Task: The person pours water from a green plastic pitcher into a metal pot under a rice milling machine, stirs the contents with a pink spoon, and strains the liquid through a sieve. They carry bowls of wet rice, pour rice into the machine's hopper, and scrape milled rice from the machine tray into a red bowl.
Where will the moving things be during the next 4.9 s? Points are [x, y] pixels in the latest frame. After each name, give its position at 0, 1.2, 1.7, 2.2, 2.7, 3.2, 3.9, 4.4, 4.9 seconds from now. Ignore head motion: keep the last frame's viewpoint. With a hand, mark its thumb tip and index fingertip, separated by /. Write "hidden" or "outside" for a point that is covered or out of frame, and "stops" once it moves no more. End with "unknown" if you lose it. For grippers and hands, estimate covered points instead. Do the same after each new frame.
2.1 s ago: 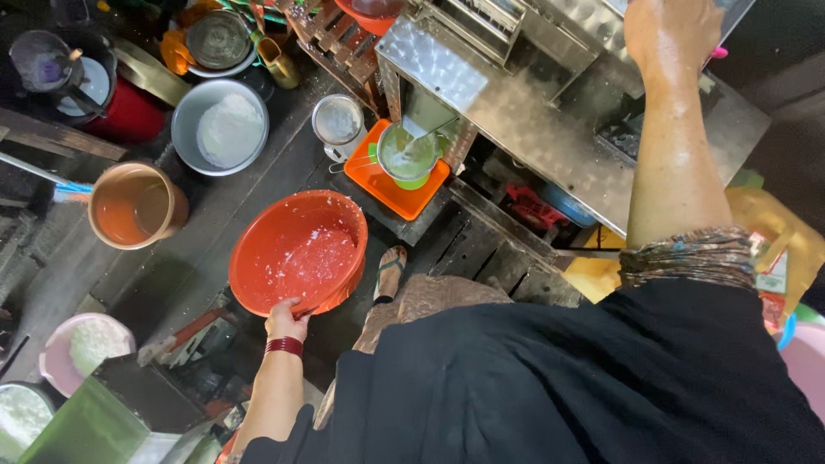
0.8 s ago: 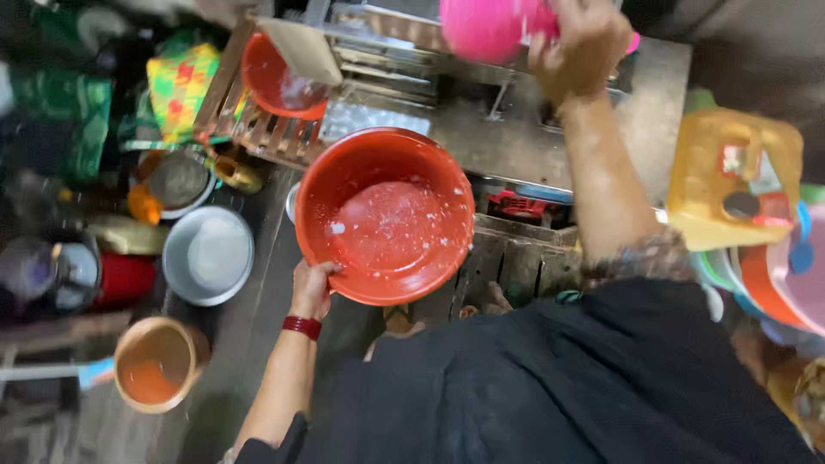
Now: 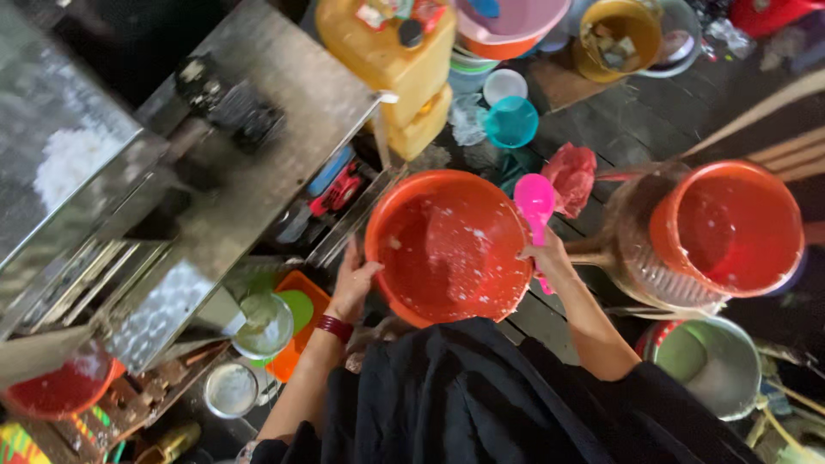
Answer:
red plastic bowl: [449, 247] [350, 6] outside stops
pink plastic spoon: [538, 226] [432, 29] [438, 146] [368, 94] [91, 59] [109, 94] [120, 96] [80, 66] [90, 81]
pile of wet white rice: [75, 161] [75, 161] [75, 161] [75, 161] [63, 140] [114, 140] [104, 146] [100, 142] [111, 145]
right hand: [523, 254]/[525, 222] [396, 20]/[394, 23] [431, 146]/[428, 157] [374, 110]/[367, 115] [117, 76]/[119, 63] [118, 102]/[124, 97] [138, 101]/[144, 95] [94, 81]/[108, 75] [108, 99]/[116, 85]

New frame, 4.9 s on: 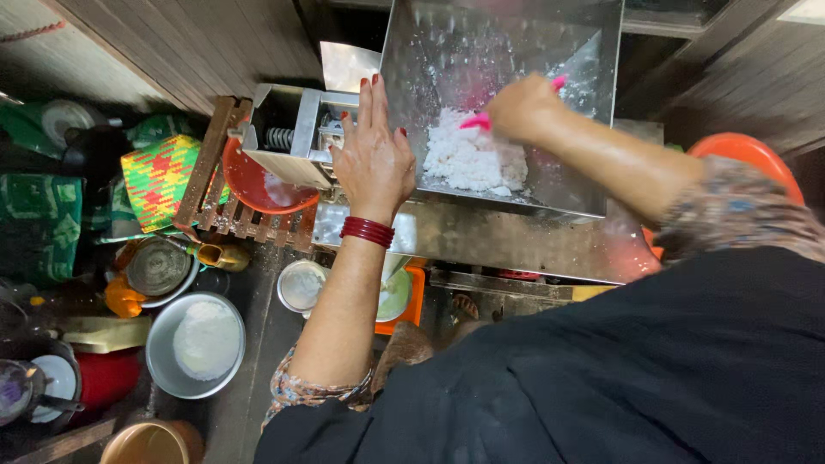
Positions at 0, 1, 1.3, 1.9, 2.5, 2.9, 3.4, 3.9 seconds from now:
pink plastic spoon: [509, 107] [525, 100] [474, 146] [507, 84] [508, 92] [493, 118] [507, 127] [523, 153]
pile of wet white rice: [472, 153] [466, 146] [464, 132] [470, 135] [471, 144] [460, 153] [460, 151] [465, 148]
right hand: [504, 126]/[516, 121] [521, 120]/[526, 120] [466, 164]/[477, 160] [503, 94]/[514, 102] [513, 108]/[515, 105] [484, 134]/[491, 135] [498, 144]/[504, 143] [525, 164]/[534, 165]

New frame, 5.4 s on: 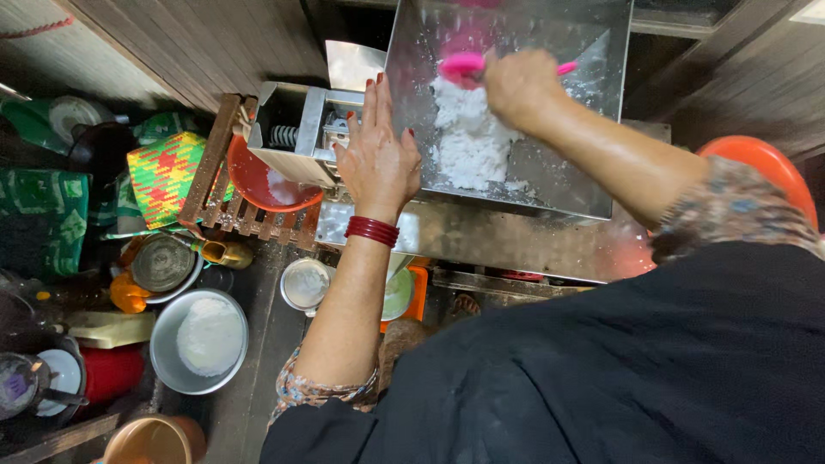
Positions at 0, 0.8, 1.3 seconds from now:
pink plastic spoon: [500, 70] [510, 120] [491, 143]
pile of wet white rice: [473, 135] [464, 151] [464, 144]
right hand: [500, 93]/[507, 93] [493, 141]/[500, 140] [479, 167]/[486, 165]

